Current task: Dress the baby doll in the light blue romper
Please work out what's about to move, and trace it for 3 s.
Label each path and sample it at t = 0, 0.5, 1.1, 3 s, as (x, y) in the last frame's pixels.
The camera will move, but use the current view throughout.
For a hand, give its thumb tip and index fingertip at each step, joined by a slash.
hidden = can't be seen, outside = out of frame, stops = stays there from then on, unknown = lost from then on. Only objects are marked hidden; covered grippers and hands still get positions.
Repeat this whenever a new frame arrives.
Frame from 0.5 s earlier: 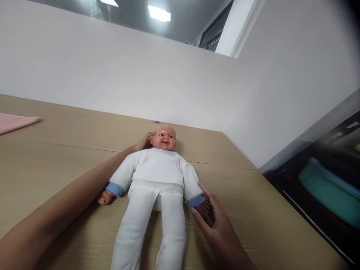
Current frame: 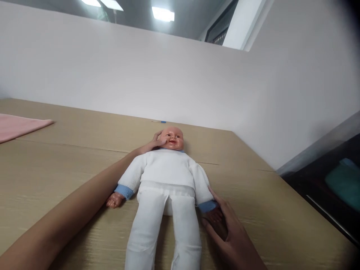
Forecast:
right hand: (205, 215)/(206, 189) (206, 216)/(205, 191) (207, 217)/(205, 192) outside

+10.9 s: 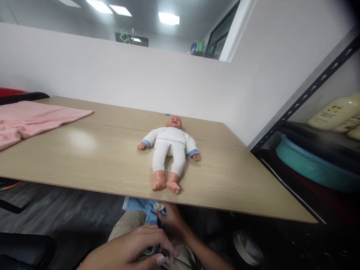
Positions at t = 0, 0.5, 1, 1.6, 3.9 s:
light blue elephant romper: (150, 211) (148, 254) (165, 214) (163, 176) (172, 148)
left hand: (165, 260)/(177, 258) outside/(157, 217) (159, 191)/(162, 178) (165, 155)/(171, 149) (165, 138)/(171, 148)
right hand: (153, 210)/(153, 206) (163, 248)/(166, 234) (192, 198)/(191, 186) (177, 183)/(163, 167) (180, 151)/(173, 156)

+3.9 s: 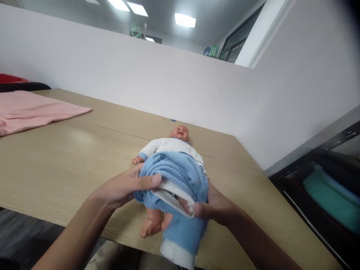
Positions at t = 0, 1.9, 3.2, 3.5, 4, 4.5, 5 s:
light blue elephant romper: (174, 191) (158, 199) (167, 186) (172, 177) (178, 186) (179, 193) (179, 189)
left hand: (164, 179)/(173, 182) (153, 191)/(150, 188) (155, 176)/(159, 164) (161, 166)/(165, 157) (162, 164)/(158, 166) (185, 168)/(180, 158) (192, 174)/(190, 169)
right hand: (187, 213)/(173, 203) (159, 194)/(161, 194) (165, 191)/(168, 173) (167, 187)/(169, 173) (191, 182)/(185, 171) (189, 181)/(186, 184) (190, 186)/(190, 189)

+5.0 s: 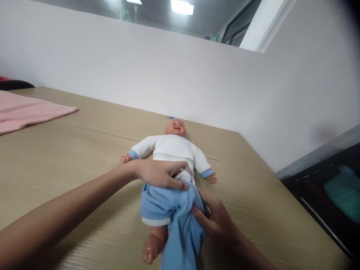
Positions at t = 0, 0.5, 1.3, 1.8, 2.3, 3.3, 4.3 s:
light blue elephant romper: (175, 208) (182, 209) (186, 214) (182, 212) (180, 204) (190, 232) (193, 230)
left hand: (191, 191)/(189, 181) (196, 206)/(196, 196) (153, 230)/(179, 215) (171, 214)/(187, 207) (159, 222)/(173, 212) (182, 220)/(186, 206) (187, 236)/(188, 202)
right hand: (189, 205)/(189, 206) (203, 220)/(189, 209) (212, 202)/(204, 206) (209, 221)/(186, 206) (209, 230)/(187, 232) (193, 243)/(191, 230) (208, 248)/(210, 235)

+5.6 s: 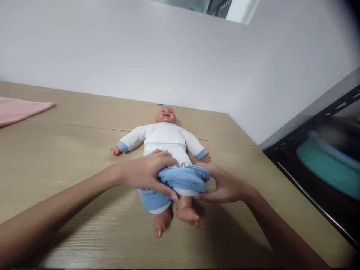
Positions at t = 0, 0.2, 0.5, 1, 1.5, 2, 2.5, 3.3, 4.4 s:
light blue elephant romper: (177, 181) (173, 179) (169, 178) (168, 173) (167, 175) (165, 172) (166, 171) (166, 167) (161, 165)
left hand: (177, 197)/(177, 174) (159, 184)/(161, 164) (154, 165)/(155, 161) (152, 147)/(149, 151) (146, 156)/(145, 159) (150, 142)/(146, 146) (154, 152)/(150, 150) (149, 138)/(149, 142) (144, 128)/(143, 134)
right hand: (195, 194)/(192, 184) (199, 179)/(197, 177) (190, 153)/(190, 161) (186, 154)/(185, 158) (185, 156)/(180, 154) (187, 150)/(187, 151) (180, 146)/(185, 157) (186, 142)/(184, 141) (182, 138)/(186, 141)

